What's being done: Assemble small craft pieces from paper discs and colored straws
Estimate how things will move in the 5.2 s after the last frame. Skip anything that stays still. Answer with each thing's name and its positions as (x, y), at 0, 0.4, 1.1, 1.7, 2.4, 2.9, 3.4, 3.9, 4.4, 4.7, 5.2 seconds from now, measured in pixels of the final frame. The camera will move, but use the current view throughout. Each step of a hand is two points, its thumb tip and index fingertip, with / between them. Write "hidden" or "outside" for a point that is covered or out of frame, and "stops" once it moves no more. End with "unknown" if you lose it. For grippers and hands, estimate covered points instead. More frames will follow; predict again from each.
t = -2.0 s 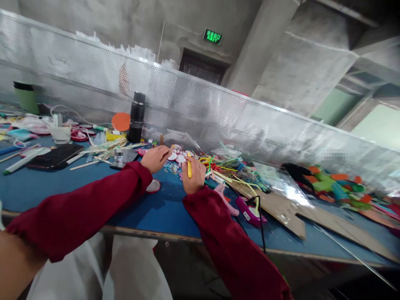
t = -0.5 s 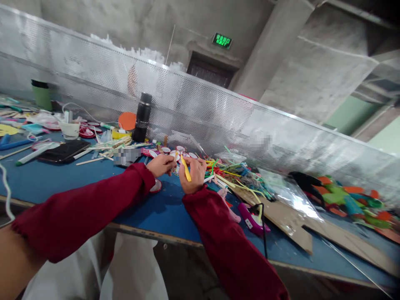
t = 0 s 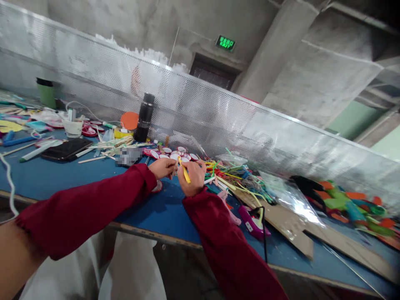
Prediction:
left hand: (178, 168)/(174, 171) (178, 169)/(174, 172) (178, 170)/(174, 172) (178, 168)/(174, 172) (173, 162)/(170, 163) (177, 163)/(174, 168) (179, 166)/(174, 170) stops

